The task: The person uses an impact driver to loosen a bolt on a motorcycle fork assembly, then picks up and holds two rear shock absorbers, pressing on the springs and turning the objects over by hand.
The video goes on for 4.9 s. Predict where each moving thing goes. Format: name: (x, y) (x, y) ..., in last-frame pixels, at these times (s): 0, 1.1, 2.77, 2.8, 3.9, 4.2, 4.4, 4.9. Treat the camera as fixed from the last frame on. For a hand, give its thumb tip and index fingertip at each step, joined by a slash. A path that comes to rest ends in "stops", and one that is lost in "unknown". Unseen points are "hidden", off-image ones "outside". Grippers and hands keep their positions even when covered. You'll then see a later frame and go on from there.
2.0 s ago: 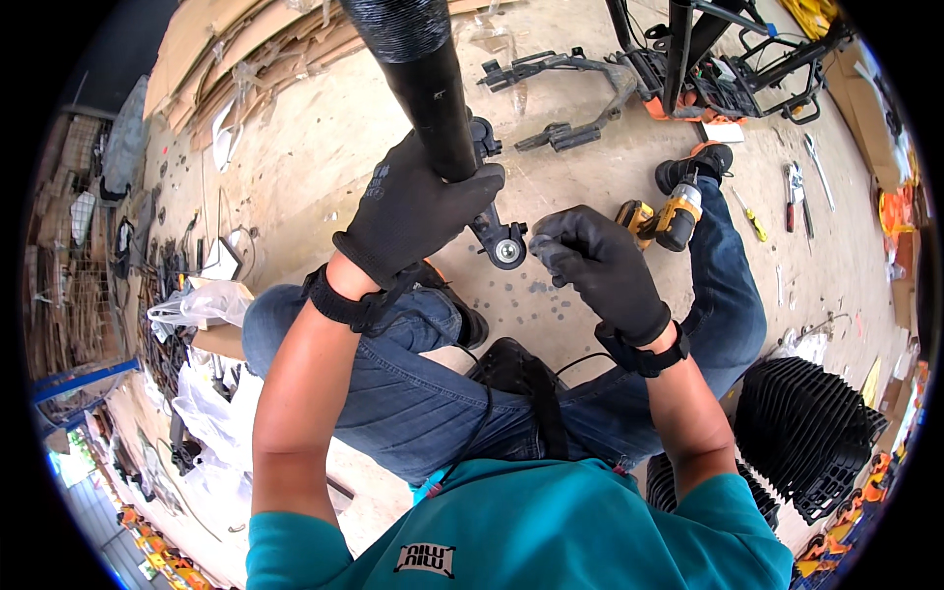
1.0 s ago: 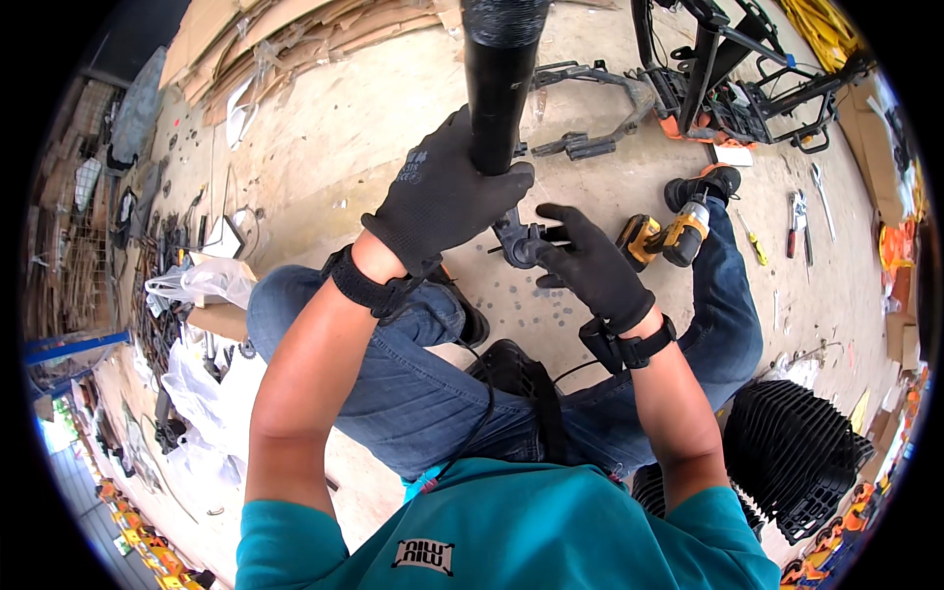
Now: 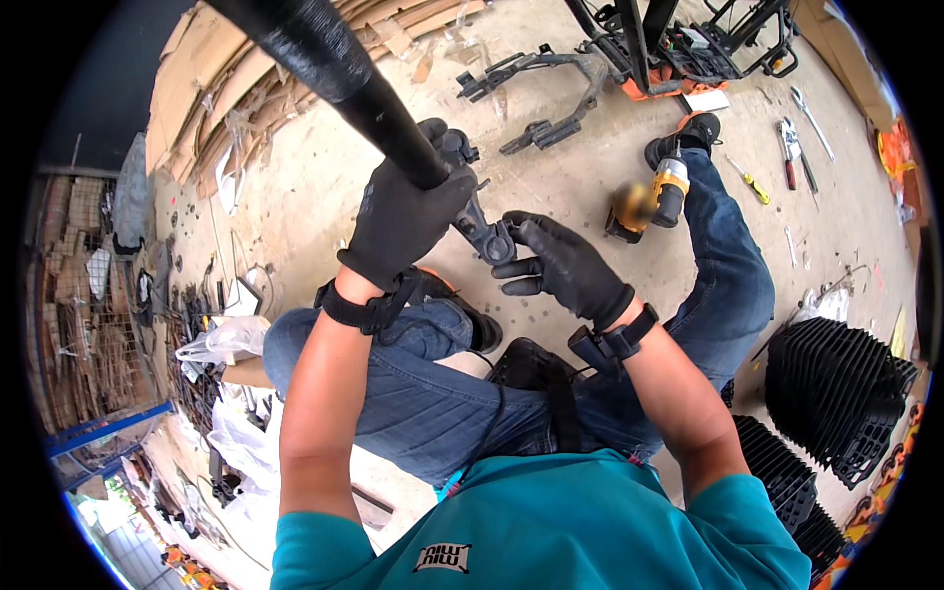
right hand: (516, 240)/(503, 220) (508, 251)/(499, 223) (514, 205)/(528, 204) (514, 193)/(529, 194) (497, 246)/(493, 236) (496, 241)/(491, 231) (498, 241)/(494, 232) (492, 261)/(490, 234)

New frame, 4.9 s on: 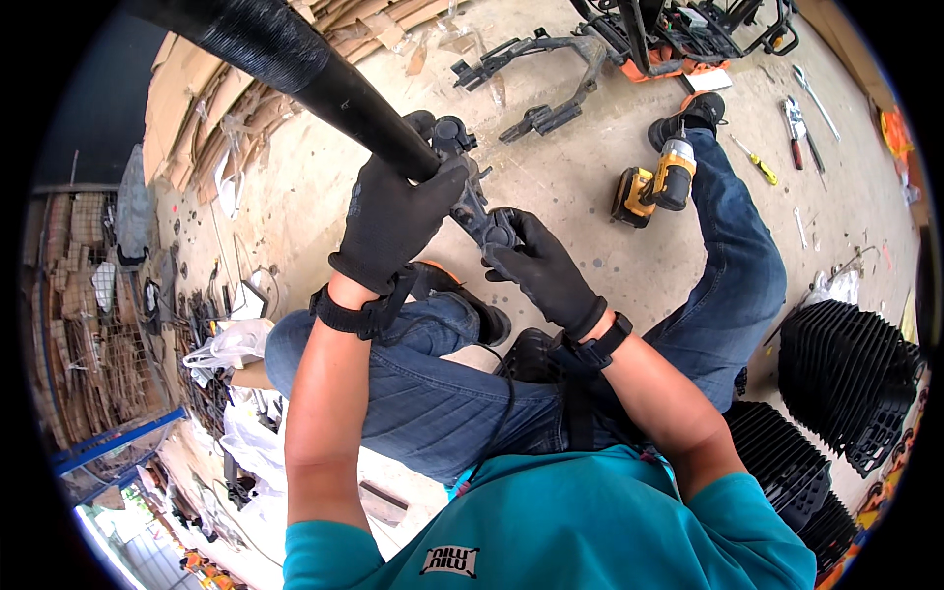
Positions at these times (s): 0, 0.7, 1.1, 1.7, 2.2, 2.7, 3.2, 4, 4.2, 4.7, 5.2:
black motorcycle fork assembly: (463, 187) (461, 189) (465, 187) (464, 183) (452, 187) (466, 183) (478, 187) (342, 148) (333, 153) (372, 138) (404, 139)
left hand: (462, 168)/(428, 125) (458, 171)/(432, 126) (426, 204)/(397, 141) (498, 236)/(506, 220) (476, 212)/(495, 227) (487, 210)/(503, 208) (503, 211)/(510, 200) (343, 123)/(352, 115) (333, 137)/(346, 132) (363, 143)/(383, 141) (408, 145)/(428, 145)
right hand: (494, 248)/(492, 221) (496, 253)/(490, 225) (491, 258)/(492, 230) (503, 263)/(498, 220) (509, 265)/(506, 229) (507, 262)/(512, 219) (499, 258)/(512, 214) (517, 246)/(535, 214) (506, 241)/(522, 203) (492, 260)/(502, 234) (504, 243)/(515, 225)

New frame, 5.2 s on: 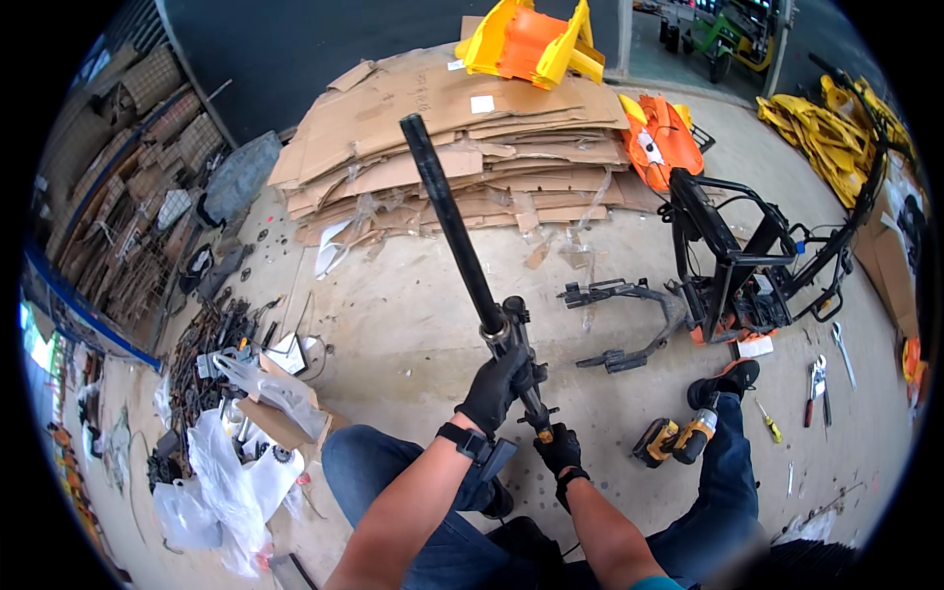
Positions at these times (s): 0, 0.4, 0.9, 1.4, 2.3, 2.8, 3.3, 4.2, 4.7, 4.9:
black motorcycle fork assembly: (509, 332) (517, 341) (501, 318) (471, 224) (483, 193) stops
left hand: (520, 350)/(533, 356) (534, 362)/(539, 369) (517, 309)/(522, 317) (473, 189)/(480, 199) (469, 303)/(452, 304) (463, 291)/(453, 290) (513, 256)/(498, 250) (510, 286)/(503, 288) (507, 281)/(500, 285) (479, 279)/(475, 279)
right hand: (537, 442)/(552, 432) (539, 442)/(554, 432) (541, 444)/(553, 440) (508, 359)/(525, 356) (603, 371)/(603, 374) (721, 382)/(715, 375) (873, 411)/(868, 371) (758, 548)/(753, 551) (651, 567)/(645, 573) (633, 552)/(632, 554)

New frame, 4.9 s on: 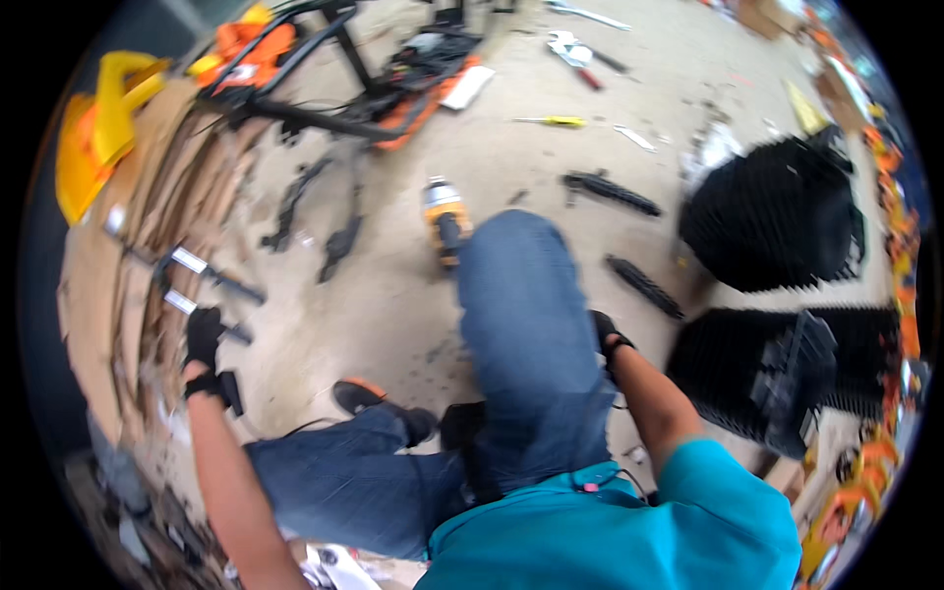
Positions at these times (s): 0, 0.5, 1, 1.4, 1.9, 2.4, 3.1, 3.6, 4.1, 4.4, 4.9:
black motorcycle fork assembly: (162, 271) (162, 271) (181, 252) (180, 258) (151, 256) (263, 369) hidden (752, 78) (709, 229) (710, 226) (699, 224)
left hand: (220, 312)/(219, 315) (221, 283)/(221, 297) (262, 263)/(258, 272) (235, 272)/(233, 279) (177, 290)/(181, 295) (269, 405)/(283, 400) outside/(226, 551) (717, 254)/(704, 260) (674, 305)/(668, 311) (666, 288)/(660, 292) (640, 313)/(634, 305)
right hand: (578, 327)/(582, 328) (563, 315)/(567, 314) (505, 254)/(507, 251) (506, 257)/(506, 252) (642, 183)/(638, 161) (362, 444)/(363, 450) (342, 455)/(353, 424) (664, 282)/(653, 281) (656, 346)/(648, 355) (669, 321)/(665, 329) (677, 276)/(676, 282)

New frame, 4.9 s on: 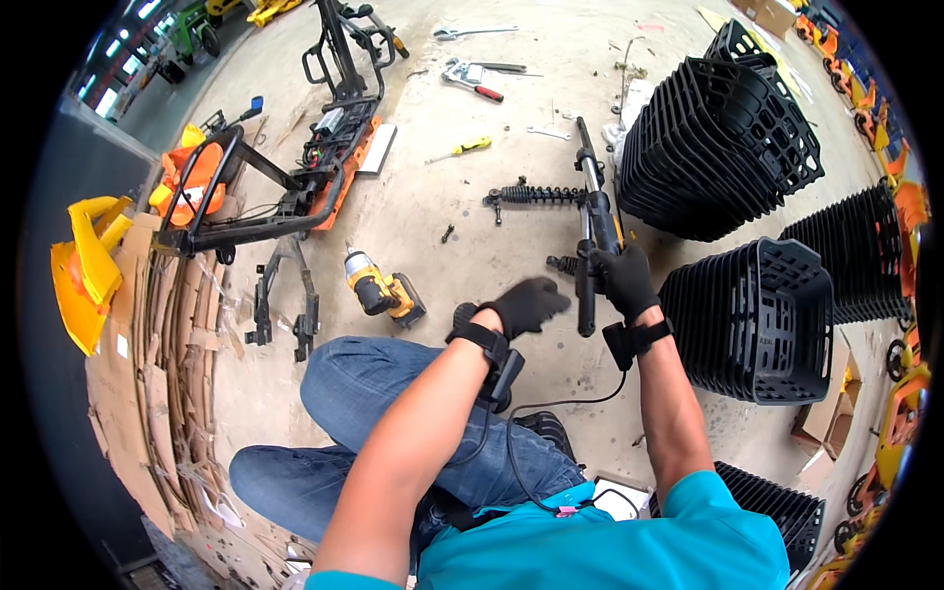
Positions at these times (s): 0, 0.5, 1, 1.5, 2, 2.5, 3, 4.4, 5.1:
black motorcycle fork assembly: (593, 192) (594, 150) (581, 137) (581, 126) (573, 126) stops
black coil-spring shock absorber: (572, 267) (572, 267) (572, 267) (572, 267) (572, 267) (593, 289) (518, 283) (220, 380) (234, 391)
left hand: (564, 305)/(560, 299) (292, 185)/(314, 170) (219, 326)/(227, 317) (234, 337)/(243, 331) (232, 336)/(242, 329) (237, 349)/(246, 342) (256, 337)/(261, 326) (164, 384)/(185, 362) (175, 383)/(205, 363)
right hand: (594, 252)/(599, 258) (600, 218)/(613, 208) (572, 214)/(581, 200) (551, 195)/(567, 191) (558, 311)/(566, 297) (599, 285)/(599, 278) (523, 296)/(525, 281) (288, 402)/(278, 371) (284, 418)/(260, 376)

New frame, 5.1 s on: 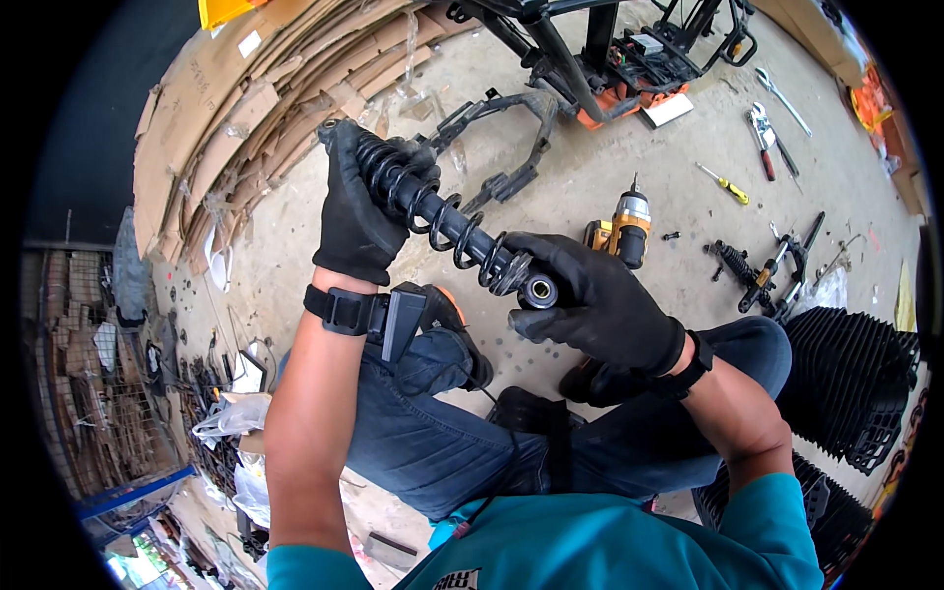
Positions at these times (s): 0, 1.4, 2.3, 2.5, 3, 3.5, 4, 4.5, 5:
black coil-spring shock absorber: (434, 215) (413, 201) (434, 249) (429, 248) (501, 236) (487, 216) (481, 227) (501, 231) (505, 267)
left hand: (336, 131)/(400, 141) (286, 136)/(361, 127) (342, 138)/(363, 163) (339, 144)/(358, 164) (465, 207)/(475, 144) (413, 166)/(406, 130) (302, 152)/(413, 141) (328, 149)/(451, 134) (495, 283)/(511, 220)
right hand: (521, 329)/(511, 242) (567, 220)/(531, 212) (495, 349)/(492, 331) (488, 342)/(507, 316) (531, 290)/(542, 258) (540, 279)/(550, 261) (552, 271)/(559, 250) (550, 273)/(560, 249) (551, 297)/(557, 278)

